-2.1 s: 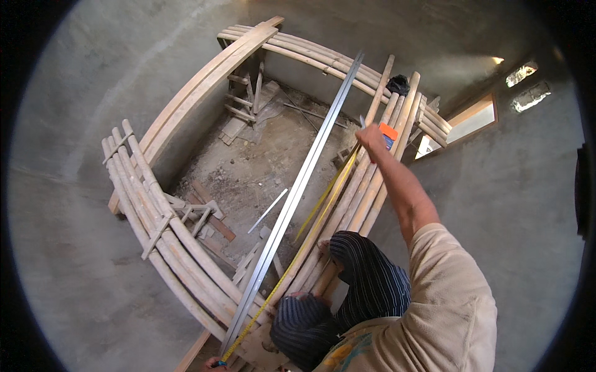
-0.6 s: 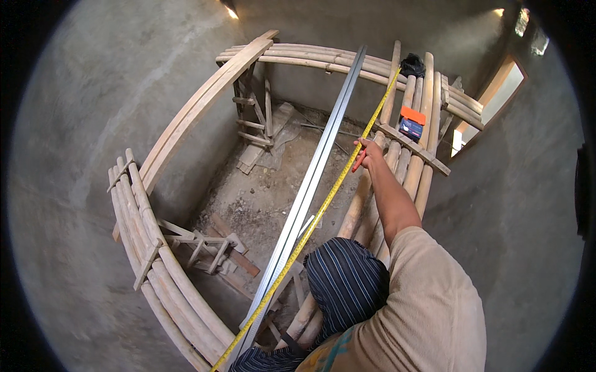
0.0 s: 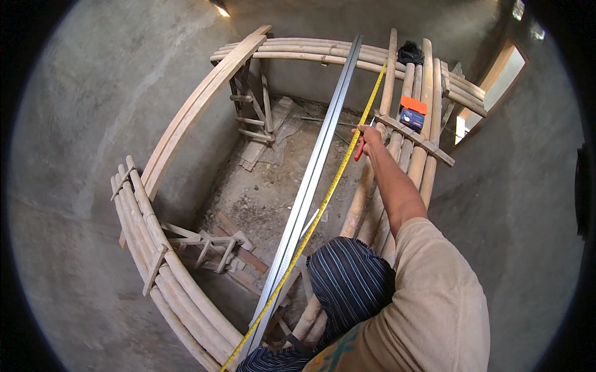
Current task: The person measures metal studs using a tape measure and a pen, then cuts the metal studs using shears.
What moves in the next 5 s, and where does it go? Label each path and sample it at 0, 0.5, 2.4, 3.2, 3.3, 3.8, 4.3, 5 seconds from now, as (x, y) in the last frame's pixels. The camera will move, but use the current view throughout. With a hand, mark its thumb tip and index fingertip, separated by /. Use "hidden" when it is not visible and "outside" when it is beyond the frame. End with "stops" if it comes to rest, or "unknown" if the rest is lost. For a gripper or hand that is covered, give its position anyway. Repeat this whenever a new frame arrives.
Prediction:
yellow tape measure with blue case: (304, 242) (306, 236) (282, 284) (290, 256) (291, 256) (293, 254) (294, 251) (294, 249)
red-handled shears: (360, 147) (362, 143) (339, 133) (342, 126) stops
left hand: outside outside (285, 281)/(283, 269) (296, 254)/(290, 244) (296, 254)/(291, 244) (297, 252)/(292, 241) (300, 248)/(294, 238) (299, 246)/(294, 236)
right hand: (359, 124)/(358, 125) (359, 120)/(358, 120) (333, 107)/(337, 101) (338, 104)/(337, 99) stops

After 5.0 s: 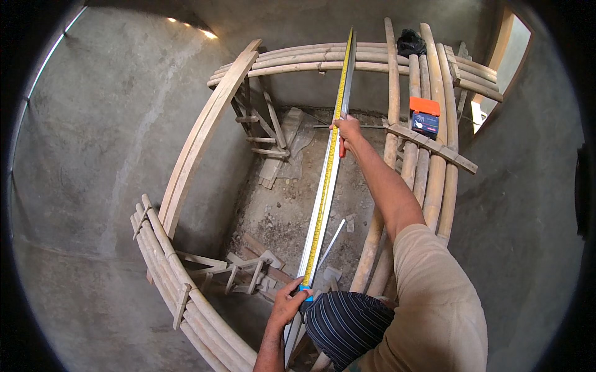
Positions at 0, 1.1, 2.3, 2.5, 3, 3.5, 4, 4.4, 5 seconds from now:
yellow tape measure with blue case: (304, 294) (299, 293) (276, 287) (272, 291) (259, 332) (252, 361) outside outside outside
red-handled shears: (343, 145) (339, 142) (312, 262) (306, 261) (299, 259) (280, 270) (261, 266) (273, 258) (273, 266)
long silver metal stud: (323, 189) (323, 189) (314, 223) (312, 223) (307, 229) (284, 245) (258, 259) (264, 259) (260, 293)
left hand: (308, 292)/(303, 279) (303, 288)/(297, 276) (274, 274)/(280, 276) (273, 278)/(277, 280) (259, 323)/(261, 319) (251, 357)/(254, 350) outside/(256, 369) outside/(264, 366) outside/(269, 371)
right hand: (333, 120)/(336, 113) (330, 115)/(329, 115) (307, 289)/(302, 283) (308, 291)/(302, 285) (300, 286)/(295, 287) (285, 295)/(281, 296) (266, 291)/(265, 293) (272, 279)/(269, 280) (275, 283)/(273, 282)

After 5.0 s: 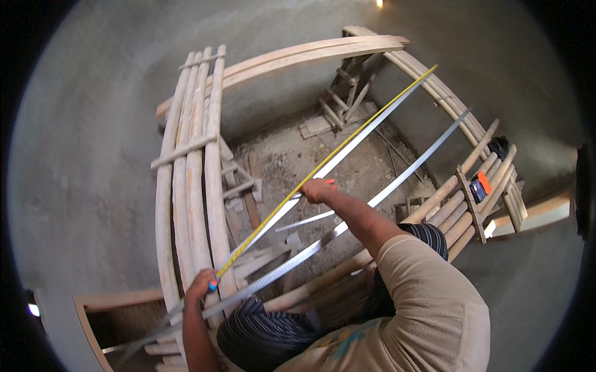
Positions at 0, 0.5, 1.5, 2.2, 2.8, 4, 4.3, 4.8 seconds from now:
yellow tape measure with blue case: (212, 284) (216, 284) (220, 279) (225, 273) (195, 295) (194, 296) (209, 279) (218, 275)
red-handled shears: (324, 183) (312, 190) (310, 224) (293, 229) (289, 205) (272, 205) (263, 231) (265, 230)
long silver metal stud: (303, 193) (270, 222) (247, 245) (237, 254) (211, 259) (263, 175) (254, 193) (262, 192)
left hand: (216, 276)/(218, 277) (223, 273)/(222, 275) (228, 265)/(230, 266) (231, 266)/(228, 265) (202, 285)/(201, 286) (198, 286)/(199, 288) (214, 268)/(215, 270) (226, 264)/(225, 267)
right hand: (314, 197)/(309, 196) (320, 192)/(310, 188) (301, 205)/(308, 208) (276, 210)/(281, 214) (272, 186)/(277, 187) (254, 182)/(259, 183) (245, 207)/(248, 207) (252, 209)/(256, 210)

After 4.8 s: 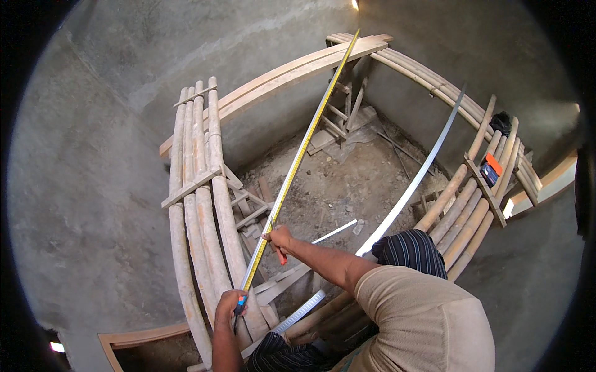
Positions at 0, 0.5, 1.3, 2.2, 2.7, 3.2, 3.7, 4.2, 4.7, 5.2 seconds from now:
yellow tape measure with blue case: (239, 305) (233, 334) (242, 329) (238, 339) (234, 338) (234, 336) stops
red-handled shears: (280, 254) (289, 233) (301, 233) (288, 257) (297, 233) (301, 225) (315, 235) (297, 268) (278, 284) (258, 263)
long silver metal stud: (270, 219) (275, 213) (263, 261) (257, 277) (254, 290) stops
left hand: (246, 293)/(245, 296) (238, 323)/(239, 326) (245, 321)/(244, 321) (241, 332)/(242, 330) (236, 334)/(235, 336) stops
right hand: (264, 235)/(268, 236) (272, 215)/(276, 217) (281, 217)/(285, 222) (269, 241)/(274, 243) (277, 217)/(281, 216) (282, 207)/(285, 207) (293, 223)/(301, 229) (289, 271)/(293, 276) (277, 287)/(276, 287) (256, 264)/(253, 263)

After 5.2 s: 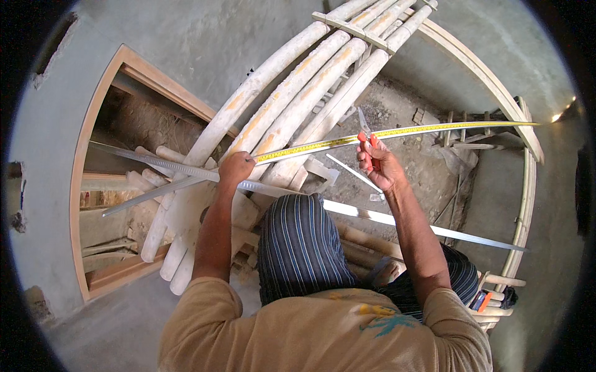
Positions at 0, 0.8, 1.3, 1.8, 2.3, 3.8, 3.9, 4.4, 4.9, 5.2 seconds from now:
red-handled shears: (368, 142) (340, 153) (335, 155) (359, 143) (360, 144) (347, 167) (348, 168) (344, 175) (326, 180) (314, 178)
right hand: (368, 141)/(364, 137) (341, 160)/(331, 152) (344, 156)/(324, 150) (347, 172)/(341, 129) (335, 180)/(339, 148) (341, 161)/(324, 173) (341, 163)/(321, 174) (337, 178)/(335, 183) (320, 185)/(322, 193) (308, 186)/(314, 194)

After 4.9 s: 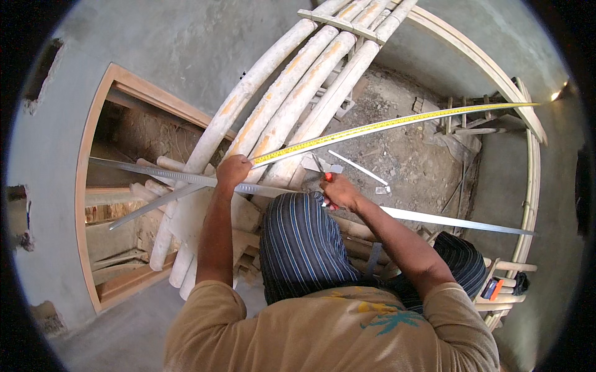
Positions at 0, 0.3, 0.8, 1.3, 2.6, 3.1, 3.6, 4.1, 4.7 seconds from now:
red-handled shears: (326, 177) (314, 175) (309, 172) (309, 170) (335, 138) (347, 141) (344, 156) (353, 163) (343, 194)
right hand: (320, 182)/(323, 190) (309, 184)/(315, 192) (305, 183)/(310, 190) (305, 186)/(307, 188) (335, 145)/(317, 131) (342, 135)/(337, 134) (335, 160)/(339, 147) (337, 165)/(357, 137) (326, 205)/(344, 180)

